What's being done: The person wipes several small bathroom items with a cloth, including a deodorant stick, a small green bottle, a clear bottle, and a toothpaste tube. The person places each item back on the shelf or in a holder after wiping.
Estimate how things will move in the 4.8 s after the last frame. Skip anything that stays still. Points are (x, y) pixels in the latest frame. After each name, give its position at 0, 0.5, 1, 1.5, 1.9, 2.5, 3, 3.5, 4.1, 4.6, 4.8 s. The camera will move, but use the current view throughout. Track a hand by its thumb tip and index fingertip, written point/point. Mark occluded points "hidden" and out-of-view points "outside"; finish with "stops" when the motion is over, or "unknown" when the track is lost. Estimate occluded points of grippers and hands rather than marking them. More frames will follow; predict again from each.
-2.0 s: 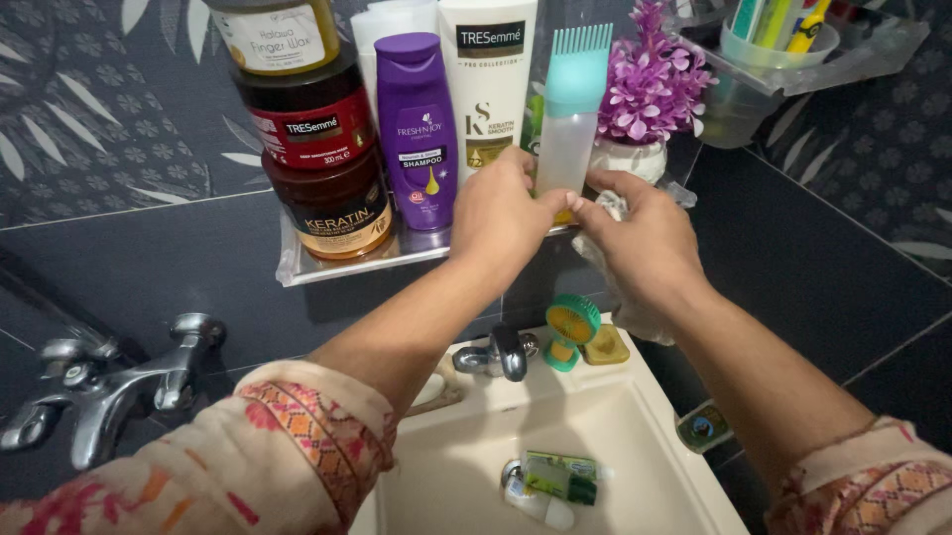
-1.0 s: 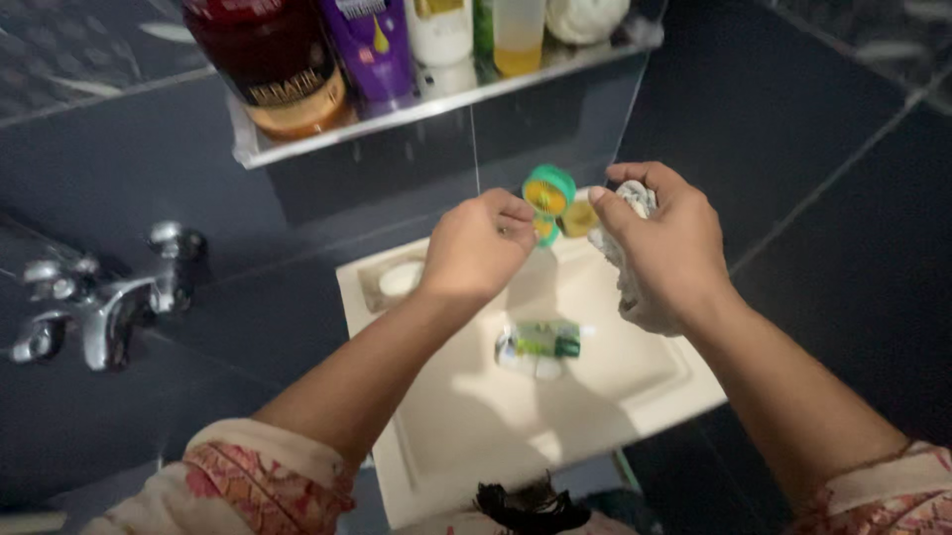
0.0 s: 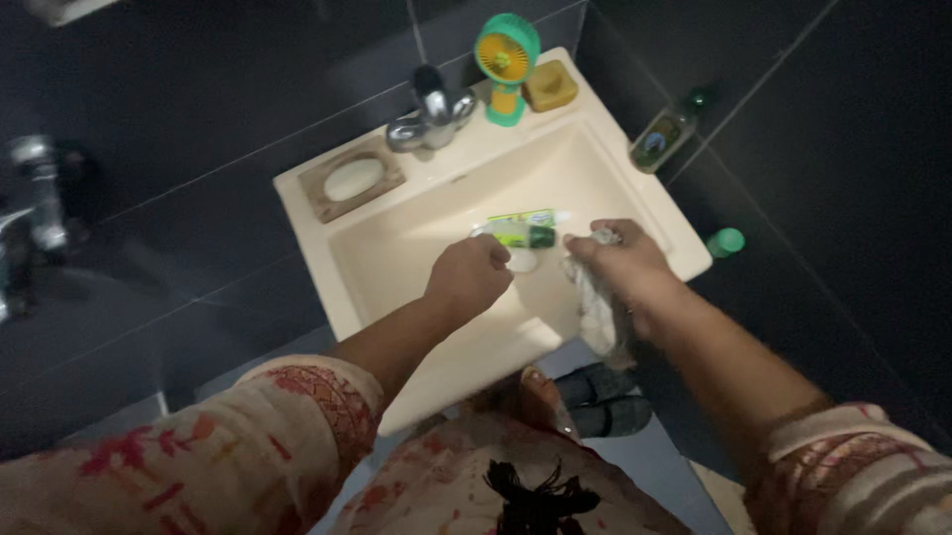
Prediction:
white roll-on deodorant: (519, 260) (519, 260) (516, 253) (509, 271) (500, 273) (504, 235) (525, 227) (422, 235) (400, 269) (385, 302) (403, 277)
grey-white wiping cloth: (598, 305) (601, 299) (602, 301) (604, 301) (606, 300) (601, 287) (554, 175) (493, 249) (439, 308) (475, 329) (460, 312)
left hand: (507, 273)/(502, 260) (523, 254)/(520, 249) (498, 262)/(511, 244) (491, 269)/(502, 249) (485, 268)/(500, 254) (515, 250)/(497, 229) (540, 217)/(539, 205) (444, 256)/(439, 195) (419, 287)/(422, 243) (395, 330)/(398, 269) (398, 315)/(405, 263)
right hand: (572, 244)/(597, 234) (583, 246)/(606, 237) (583, 246)/(605, 239) (581, 245)/(608, 240) (583, 248)/(609, 240) (592, 245)/(615, 230) (562, 148)/(556, 111) (460, 151)/(498, 121) (425, 216)/(442, 194) (428, 225)/(448, 253) (474, 203)/(474, 204)

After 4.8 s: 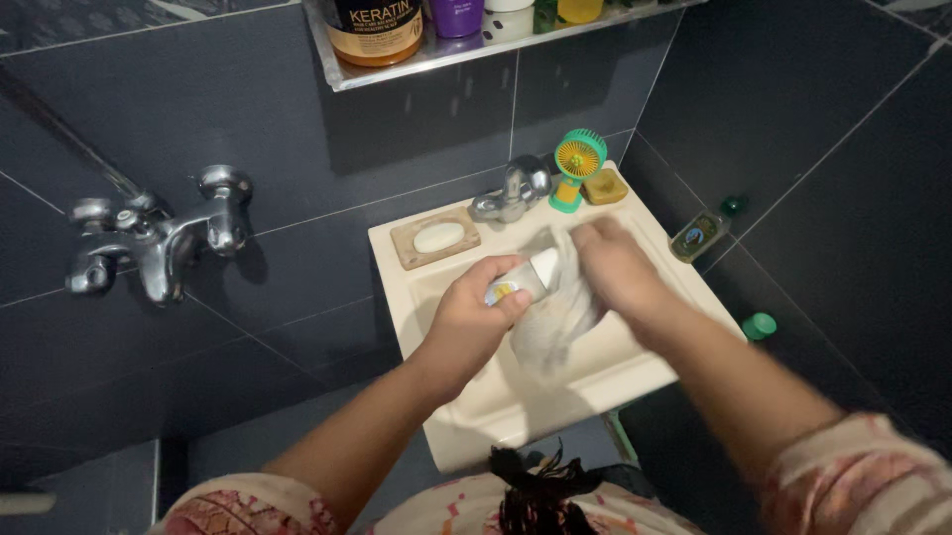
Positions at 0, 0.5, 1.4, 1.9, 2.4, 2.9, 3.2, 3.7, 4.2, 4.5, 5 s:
white roll-on deodorant: (522, 278) (507, 278) (507, 284) (499, 293) (509, 287) (522, 268) (544, 251) (564, 249) (589, 237) (574, 242) (577, 225)
grey-white wiping cloth: (556, 312) (559, 307) (552, 318) (528, 323) (548, 313) (563, 293) (590, 275) (606, 275) (629, 257) (623, 268) (610, 244)
left hand: (523, 299)/(523, 269) (529, 285)/(530, 254) (522, 287)/(521, 253) (522, 299)/(525, 266) (518, 294)/(526, 259) (540, 286)/(533, 256) (553, 268)/(555, 238) (571, 272)/(573, 245) (607, 260)/(604, 234) (603, 246)/(585, 213) (594, 243)/(587, 221)
right hand: (581, 228)/(571, 236) (553, 208)/(558, 235) (537, 229)/(553, 243) (519, 256)/(524, 234) (554, 231)/(546, 276) (543, 224)/(554, 230) (580, 187)/(583, 234) (596, 193)/(602, 195) (643, 159)/(609, 202) (609, 182)/(596, 182) (610, 160)/(580, 194)

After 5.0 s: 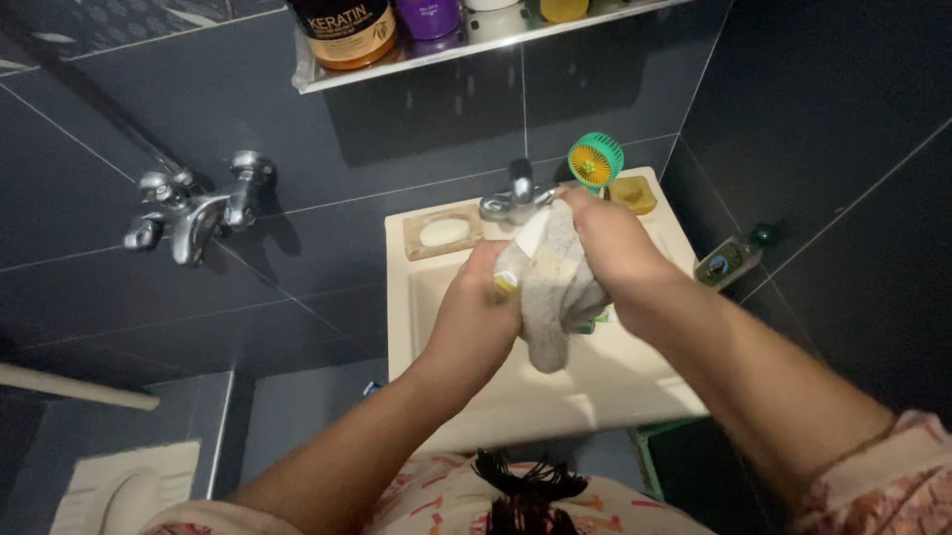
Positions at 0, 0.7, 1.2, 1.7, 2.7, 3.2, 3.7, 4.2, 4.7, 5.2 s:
white roll-on deodorant: (515, 262) (524, 280) (501, 235) (519, 191) (467, 211) (481, 215) (489, 214) (483, 221) (493, 222) (494, 219)
grey-white wiping cloth: (558, 285) (578, 311) (577, 230) (509, 255) (496, 263) (495, 278) (542, 270) (528, 307) (583, 323) (547, 291)
left hand: (527, 284)/(530, 259) (539, 307)/(533, 268) (504, 236)/(529, 235) (530, 271)/(533, 225) (420, 159)/(504, 196) (449, 163)/(521, 197) (501, 202)/(505, 214) (505, 206)/(511, 226) (480, 202)/(510, 202) (468, 192)/(493, 213)
right hand: (565, 196)/(536, 227) (554, 226)/(555, 235) (626, 164)/(585, 180) (502, 218)/(502, 232) (507, 220)/(528, 205) (465, 263)/(486, 219) (519, 280)/(530, 213) (498, 273)/(519, 204) (553, 225)/(523, 289) (523, 230)/(537, 202)

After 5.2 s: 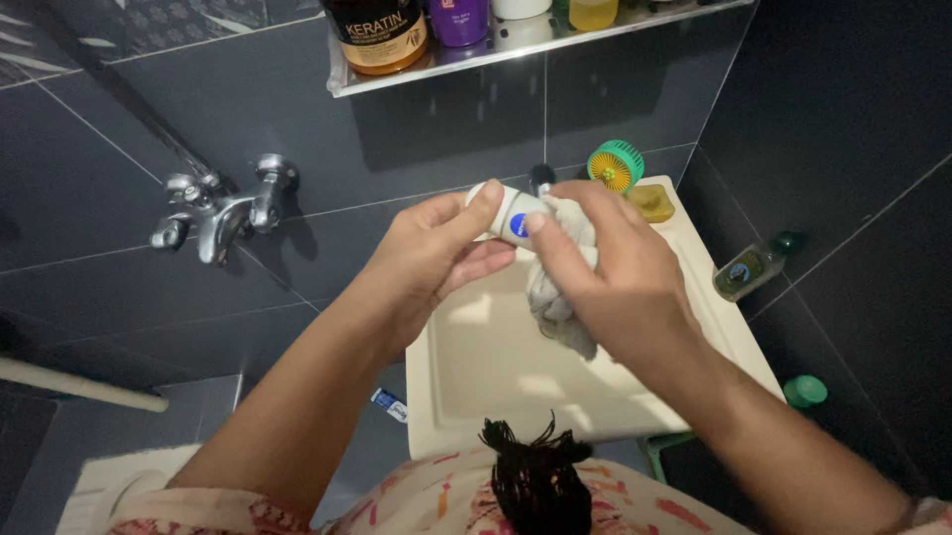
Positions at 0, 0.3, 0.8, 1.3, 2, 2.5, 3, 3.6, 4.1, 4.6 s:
white roll-on deodorant: (510, 215) (516, 216) (525, 236) (539, 227) (511, 232) (482, 224) (497, 229) (538, 204) (513, 209) (547, 149)
grey-white wiping cloth: (562, 285) (571, 296) (583, 302) (578, 274) (520, 314) (508, 303) (516, 300) (562, 261) (616, 229) (533, 215)
left hand: (486, 188)/(509, 211) (503, 200)/(514, 190) (516, 225)/(521, 204) (556, 239)/(562, 213) (527, 228)/(530, 232) (497, 215)/(503, 231) (505, 215)/(514, 217) (533, 235)/(515, 234) (533, 231)/(525, 216) (540, 244)/(550, 200)
right hand: (541, 224)/(554, 200) (574, 195)/(555, 226) (591, 210)/(557, 252) (599, 187)/(570, 224) (545, 204)/(558, 219) (518, 252)/(521, 218) (542, 201)/(543, 217) (582, 192)/(543, 201) (690, 166)/(646, 179) (538, 191)/(520, 179)

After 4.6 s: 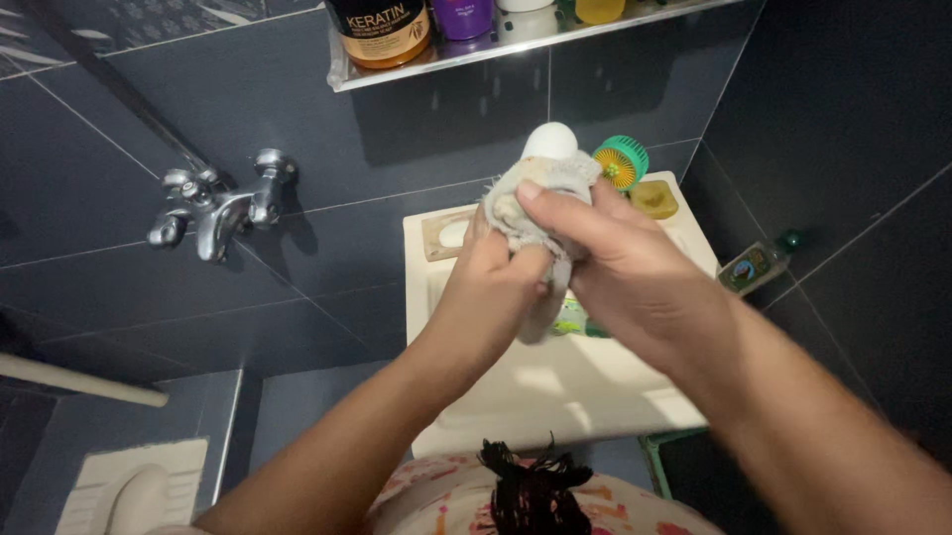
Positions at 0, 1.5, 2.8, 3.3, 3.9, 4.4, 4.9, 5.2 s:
white roll-on deodorant: (549, 152) (556, 248) (579, 222) (555, 199) (527, 174) (548, 272) (524, 286) (537, 250)
grey-white wiping cloth: (535, 220) (588, 154) (604, 156) (542, 197) (530, 222) (543, 200) (528, 230) (555, 190)
left hand: (542, 249)/(552, 203) (593, 268)/(557, 231) (603, 289)/(579, 252) (578, 284)/(567, 227) (570, 280)/(572, 241) (586, 310)/(583, 272) (563, 311)/(567, 295) (581, 305)/(559, 232)
right hand: (541, 196)/(522, 182) (638, 79)/(599, 66) (614, 59)/(575, 86) (514, 138)/(547, 141) (473, 189)/(490, 143) (550, 92)/(513, 144) (487, 160)/(519, 171) (522, 90)/(500, 143)

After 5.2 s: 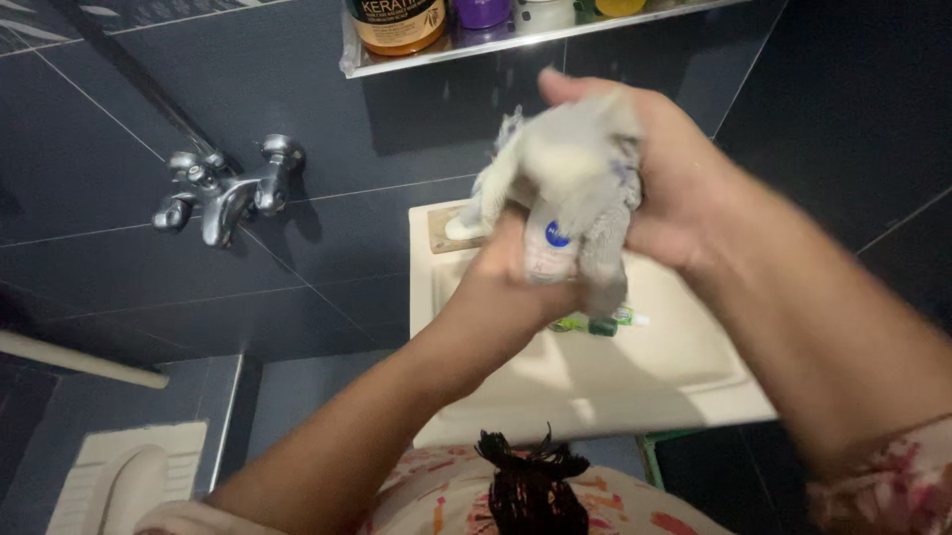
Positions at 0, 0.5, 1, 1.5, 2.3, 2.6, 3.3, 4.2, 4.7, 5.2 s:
white roll-on deodorant: (552, 241) (547, 164) (555, 169) (529, 173) (548, 135) (525, 145) (559, 107) outside outside outside
grey-white wiping cloth: (573, 178) (557, 241) (584, 256) (589, 229) (617, 282) (670, 161) (600, 230) (621, 115) (621, 74) (650, 48)
left hand: (596, 298)/(575, 222) (569, 303)/(588, 250) (580, 185)/(567, 178) (512, 127)/(526, 166) (515, 112)/(537, 80) (501, 132)/(515, 80) (573, 143)/(553, 75) outside outside outside
right hand: (543, 73)/(517, 129) (531, 197)/(514, 222) (537, 245)/(532, 237) (537, 232)/(554, 191) (600, 226)/(576, 245) (674, 121)/(675, 72) (565, 174)/(570, 176) (596, 57)/(618, 38) (607, 16)/(620, 19) outside

